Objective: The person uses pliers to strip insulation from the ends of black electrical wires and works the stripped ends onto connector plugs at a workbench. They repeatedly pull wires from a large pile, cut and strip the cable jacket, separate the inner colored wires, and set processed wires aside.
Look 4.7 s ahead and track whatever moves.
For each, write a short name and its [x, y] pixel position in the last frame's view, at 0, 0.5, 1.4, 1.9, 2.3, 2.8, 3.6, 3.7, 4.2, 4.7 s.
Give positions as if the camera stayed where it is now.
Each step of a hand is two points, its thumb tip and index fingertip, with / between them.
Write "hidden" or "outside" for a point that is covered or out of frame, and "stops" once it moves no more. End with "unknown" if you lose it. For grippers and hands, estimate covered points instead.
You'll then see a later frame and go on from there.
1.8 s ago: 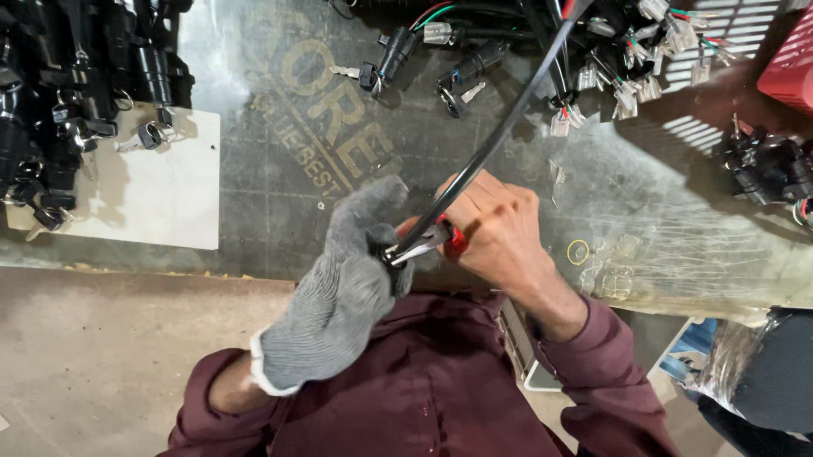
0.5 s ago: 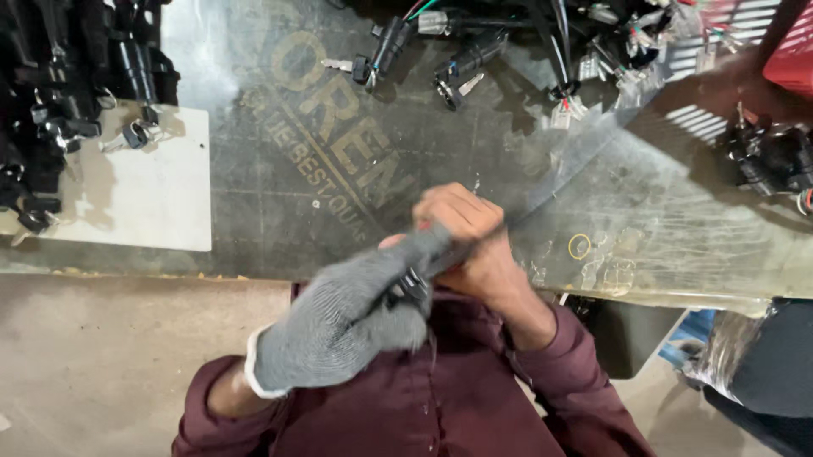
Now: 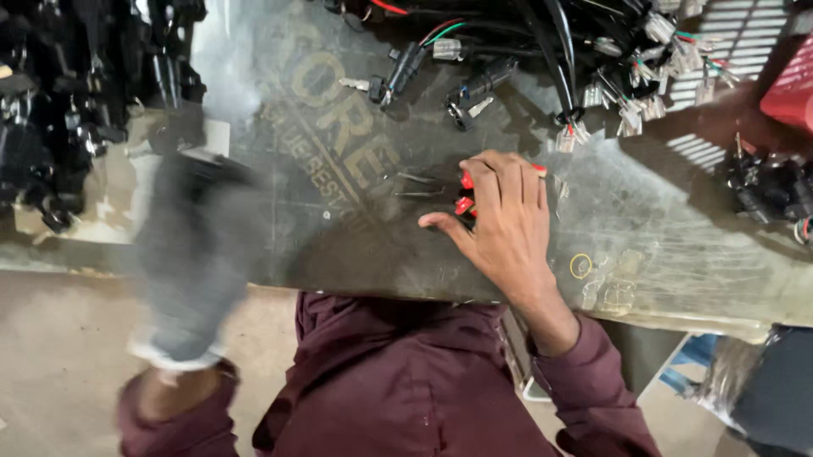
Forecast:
black ignition switch with cable: hidden hidden [391, 286] [348, 266] [534, 349] [485, 295] [295, 286] [294, 292] [299, 296] [314, 297]
right hand: [427, 219]/[462, 172] [424, 205]/[464, 158] [410, 374]/[393, 366] [397, 294]/[417, 278] outside/[667, 350] [758, 210]/[654, 208] [392, 337]/[391, 302] [396, 338]/[394, 306] [416, 316]/[407, 291] [411, 320]/[415, 294]

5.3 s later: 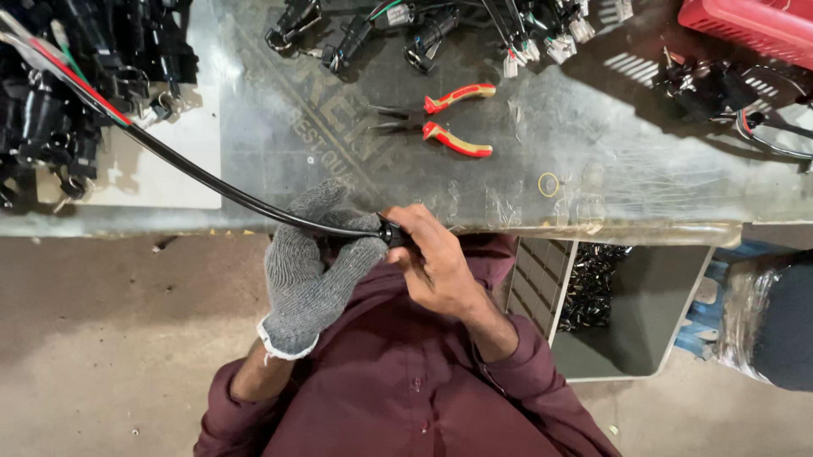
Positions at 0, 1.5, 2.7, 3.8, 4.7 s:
red and yellow long-nose pliers: [434, 118] [434, 118] [434, 118] [436, 125] [424, 166]
black ignition switch with cable: [299, 222] [325, 175] [318, 229] [381, 119] [417, 140]
left hand: [378, 245]/[339, 194] [370, 231]/[348, 187] [379, 262]/[386, 224] [372, 180]/[383, 162] [374, 216]/[365, 140]
right hand: [390, 248]/[390, 215] [392, 236]/[381, 233] [393, 249]/[360, 231] [428, 157]/[457, 104] [396, 179]/[418, 160]

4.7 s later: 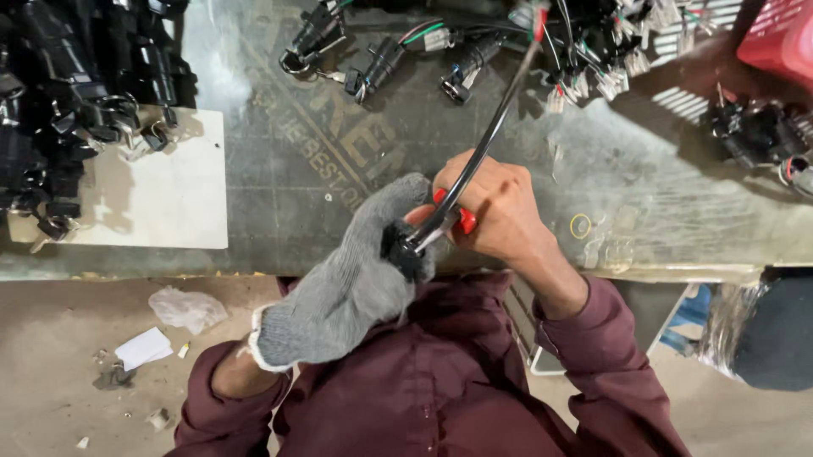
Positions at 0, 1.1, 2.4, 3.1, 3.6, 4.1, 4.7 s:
red and yellow long-nose pliers: [456, 212] [447, 245] [500, 122] stops
black ignition switch with cable: hidden hidden hidden [473, 59] [428, 37] [414, 57] [407, 72]
black ignition switch with cable: hidden hidden hidden hidden [459, 79] [469, 101] [445, 94]
left hand: [403, 273]/[395, 187] [421, 269]/[403, 195] [368, 78]/outside [453, 104]/[434, 82] [376, 25]/[398, 49] [345, 56]/[396, 29] [395, 105]/[381, 80]
right hand: [419, 212]/[445, 197] [429, 242]/[445, 223] outside [550, 71]/[528, 47] [437, 112]/[439, 48] [420, 123]/[406, 54] [434, 107]/[416, 77]

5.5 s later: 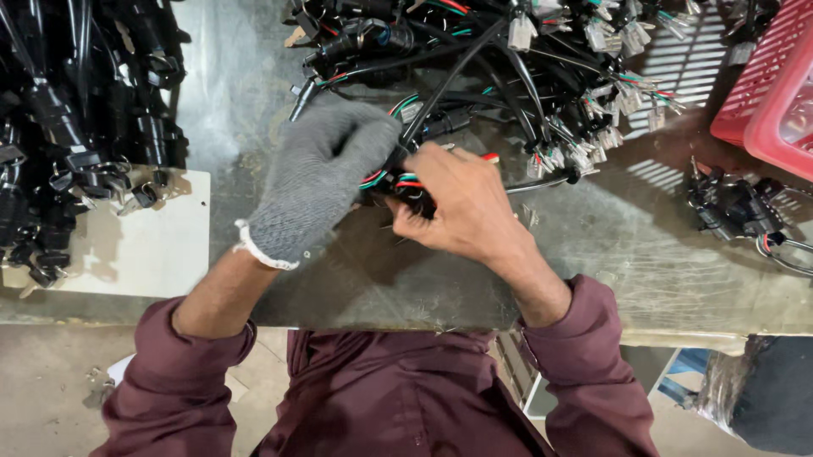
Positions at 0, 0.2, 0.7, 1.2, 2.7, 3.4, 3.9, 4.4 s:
black ignition switch with cable: [406, 140] [413, 130] [383, 98] [437, 159] [244, 217] [434, 237] [344, 254] [342, 239]
black ignition switch with cable: [422, 190] [422, 193] [425, 144] [423, 130] stops
left hand: [386, 134]/[392, 131] [391, 141]/[386, 131] [363, 65]/[377, 83] [405, 242]/[399, 201] [372, 307]/[384, 298] [427, 268]/[420, 238] [409, 270]/[396, 239] [417, 268]/[410, 220]
right hand: [398, 208]/[407, 172] [401, 209]/[406, 172] [413, 177]/[443, 127] [447, 132]/[470, 97] [408, 305]/[408, 247] [669, 211]/[623, 178] [433, 257]/[434, 221] [435, 262]/[427, 230]

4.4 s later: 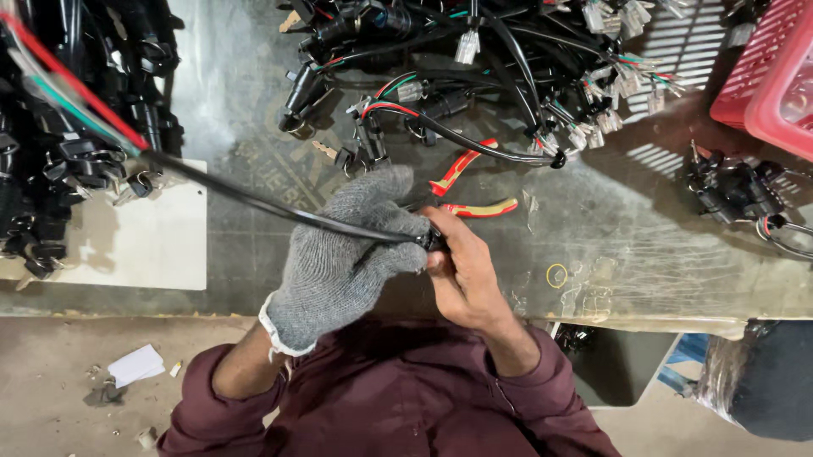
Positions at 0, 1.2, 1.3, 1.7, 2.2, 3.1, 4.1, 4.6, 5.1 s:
red and yellow long-nose pliers: [447, 199] [447, 199] [447, 199] [447, 199] [436, 191] [451, 232] [449, 243] [427, 240] [435, 202]
black ignition switch with cable: [340, 227] [421, 167] [417, 184] [473, 141] [402, 121] [460, 191] [463, 192] [479, 237] [338, 198]
left hand: [416, 253]/[408, 205] [431, 275]/[444, 231] [431, 287]/[441, 253] [439, 258]/[441, 230] [394, 229]/[403, 187] [391, 243]/[400, 190] [381, 266]/[390, 206] [408, 311]/[427, 229] [360, 206]/[312, 115]
right hand: [435, 250]/[425, 218] [457, 233]/[436, 206] [462, 244]/[436, 206] [462, 231]/[443, 206] [426, 231]/[455, 158] [410, 216]/[440, 206] [432, 252]/[457, 232] [402, 251]/[425, 229] [404, 236]/[443, 185]

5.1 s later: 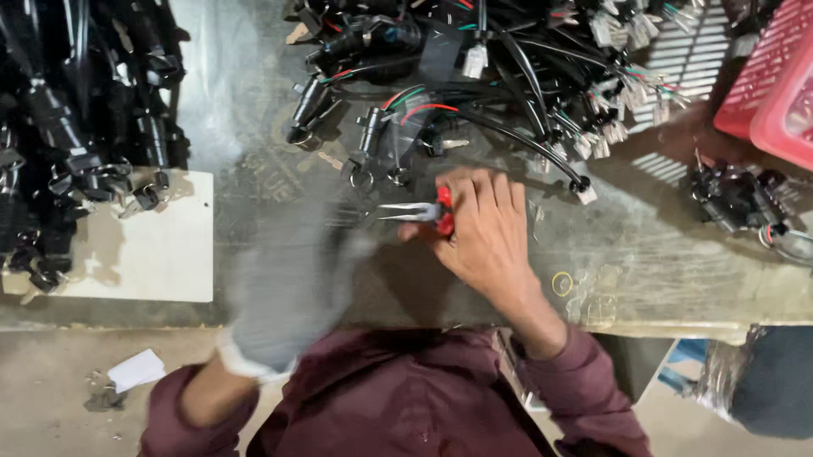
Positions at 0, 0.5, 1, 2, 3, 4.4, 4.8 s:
black ignition switch with cable: [349, 209] [205, 71] stops
black ignition switch with cable: [462, 114] [446, 240] [401, 285] [524, 333] [356, 247] [352, 247] [368, 249]
left hand: [372, 218]/[326, 128] [403, 281]/[388, 211] [376, 243]/[417, 218] [487, 363]/[493, 334] [401, 272]/[392, 243] [443, 276]/[436, 225] [426, 304]/[437, 272]
right hand: [412, 243]/[450, 193] [485, 205]/[467, 193] [398, 337]/[396, 330] outside/[712, 339] [433, 243]/[454, 207] [434, 268]/[419, 257] [431, 285]/[401, 269]

